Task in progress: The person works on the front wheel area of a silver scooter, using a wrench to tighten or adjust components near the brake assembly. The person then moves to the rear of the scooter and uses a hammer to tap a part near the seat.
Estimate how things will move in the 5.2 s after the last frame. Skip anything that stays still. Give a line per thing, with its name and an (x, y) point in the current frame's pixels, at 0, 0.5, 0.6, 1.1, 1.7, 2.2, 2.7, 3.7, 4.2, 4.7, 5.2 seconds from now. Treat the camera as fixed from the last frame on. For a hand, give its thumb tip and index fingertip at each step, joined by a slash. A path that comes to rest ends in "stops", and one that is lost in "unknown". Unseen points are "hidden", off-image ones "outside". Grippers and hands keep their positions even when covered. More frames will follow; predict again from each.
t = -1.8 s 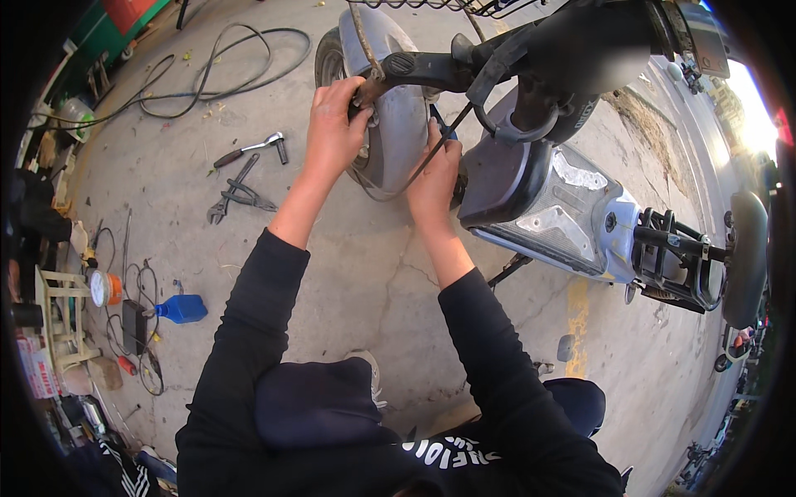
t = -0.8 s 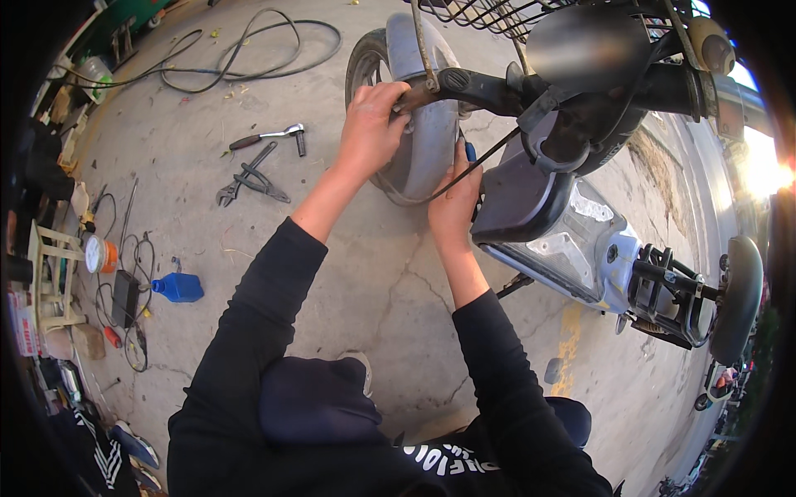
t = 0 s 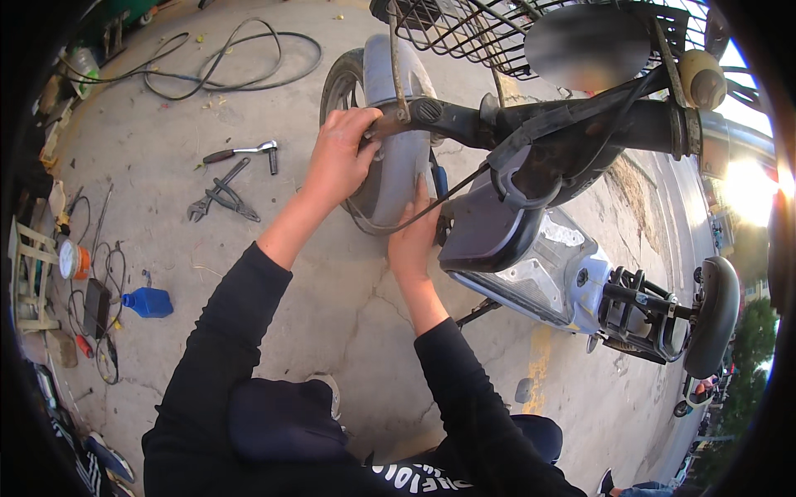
blue-handled screwdriver: (438, 174) (439, 172) (439, 171) (433, 148) (418, 125) (422, 123) (419, 123) (423, 129) (419, 123) (420, 126) hidden
left hand: (373, 143)/(377, 114) (372, 146)/(378, 118) (374, 146)/(379, 119) (373, 140)/(377, 113) (373, 136)/(377, 105) (373, 135)/(377, 104) (371, 135)/(374, 103) (371, 136)/(375, 105) (372, 136)/(376, 105) (372, 135)/(377, 106) (367, 134)/(369, 100)
right hand: (409, 209)/(420, 177) (422, 201)/(428, 175) (433, 198)/(444, 171) (438, 165)/(444, 139) (418, 161)/(420, 131) (431, 155)/(429, 130) (426, 157)/(423, 132) (430, 164)/(427, 139) (413, 163)/(424, 148) (422, 163)/(427, 136) (420, 135)/(422, 121)

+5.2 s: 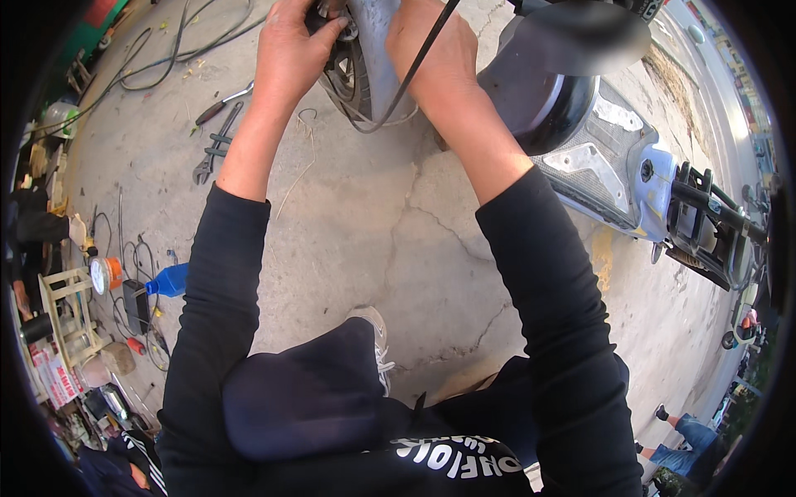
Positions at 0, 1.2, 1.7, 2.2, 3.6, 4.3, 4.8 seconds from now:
right hand: (403, 5)/outside (380, 30)/(372, 8) (407, 17)/outside (412, 6)/outside (396, 32)/outside (395, 38)/(386, 1) (384, 31)/outside

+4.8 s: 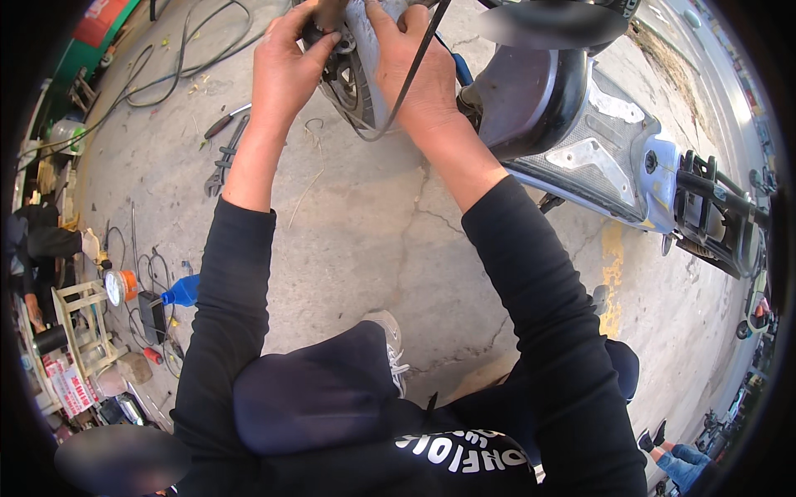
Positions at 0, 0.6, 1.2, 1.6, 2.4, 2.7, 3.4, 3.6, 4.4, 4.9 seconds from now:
blue-handled screwdriver: hidden hidden hidden (389, 47) (598, 214) (621, 246) (647, 203) (642, 212) (671, 263) (684, 263)
left hand: (335, 33)/(319, 2) (336, 35)/(319, 4) (335, 41)/(325, 7) (317, 42)/(297, 13) (259, 90)/(253, 66) (589, 216)/(620, 189) (611, 184)/(626, 156) (610, 185)/(623, 154) (610, 184)/(623, 153) (611, 189)/(625, 160)
right hand: (383, 42)/(376, 4) (382, 54)/(370, 16) (404, 120)/(373, 90) (405, 99)/(399, 47) (571, 282)/(567, 281) (621, 254)/(616, 253) (646, 212)/(640, 209) (641, 217)/(633, 217) (668, 263)/(668, 259) (683, 272)/(684, 266)

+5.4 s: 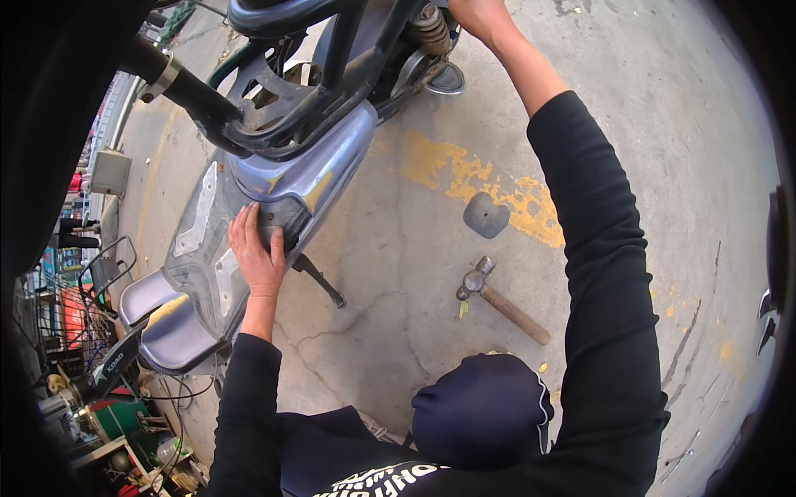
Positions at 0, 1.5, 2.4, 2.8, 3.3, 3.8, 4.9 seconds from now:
blue-handled screwdriver: hidden hidden hidden hidden hidden (430, 1) (484, 133)
left hand: (278, 227)/(254, 204) (278, 230)/(259, 210) (276, 226)/(247, 203) (274, 234)/(246, 211) (276, 231)/(249, 208) (278, 233)/(254, 208) (287, 245)/(260, 218)
right hand: outside outside outside (440, 3)/outside outside outside (483, 142)/(479, 138)

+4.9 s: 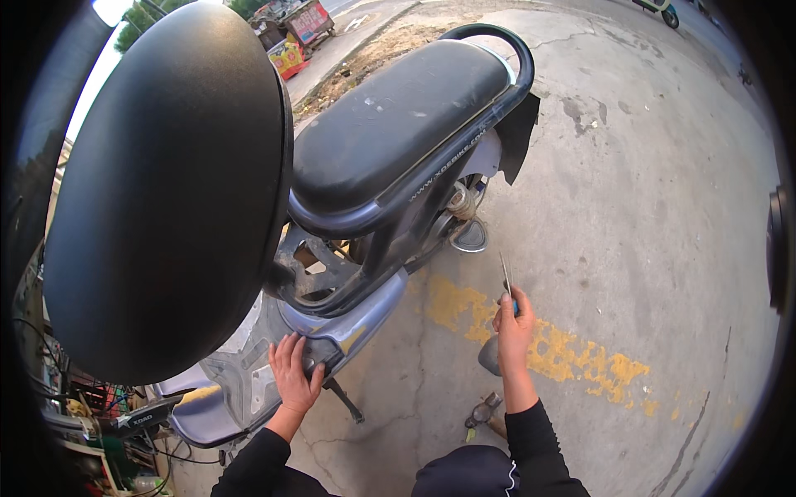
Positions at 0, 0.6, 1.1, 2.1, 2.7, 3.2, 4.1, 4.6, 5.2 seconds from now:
blue-handled screwdriver: (509, 286) (535, 171) (463, 364) (403, 462) (393, 471) outside (310, 494) (296, 486) outside
left hand: (323, 365)/(301, 338) (322, 360)/(301, 333) (325, 358)/(304, 332) (286, 479)/(281, 454) outside/(281, 473) (328, 492)/(328, 459) (312, 495)/(306, 492) (306, 487)/(308, 491) outside/(298, 496)
right hand: (506, 296)/(504, 290) (508, 151)/(507, 150) (514, 178)/(514, 180) (420, 448)/(427, 442) (426, 451)/(433, 446) (364, 482)/(376, 465) (337, 403)/(338, 400) (336, 409)/(338, 402) (401, 393)/(402, 387)

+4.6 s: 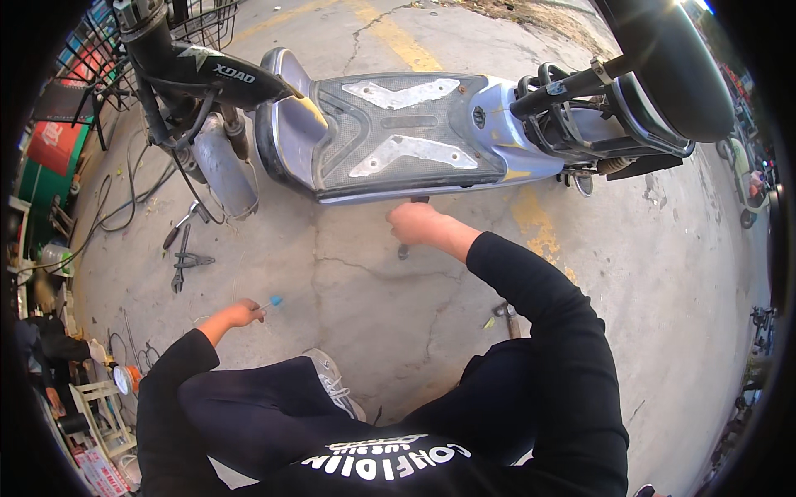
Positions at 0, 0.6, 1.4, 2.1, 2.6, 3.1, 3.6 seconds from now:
blue-handled screwdriver: (267, 304) (217, 329) (215, 361) (202, 371) (183, 385) hidden hidden
left hand: (265, 312)/(261, 319) (219, 327)/(233, 322) (209, 334)/(223, 320) (319, 301)/(320, 288) (405, 264)/(404, 249) (374, 130)/(422, 154) (354, 128)/(405, 151)
right hand: (399, 232)/(400, 228) (451, 255)/(452, 252) (453, 256)/(453, 254) (460, 261)/(453, 251) (392, 74)/(373, 80) (478, 68)/(434, 84) (475, 81)/(443, 100)

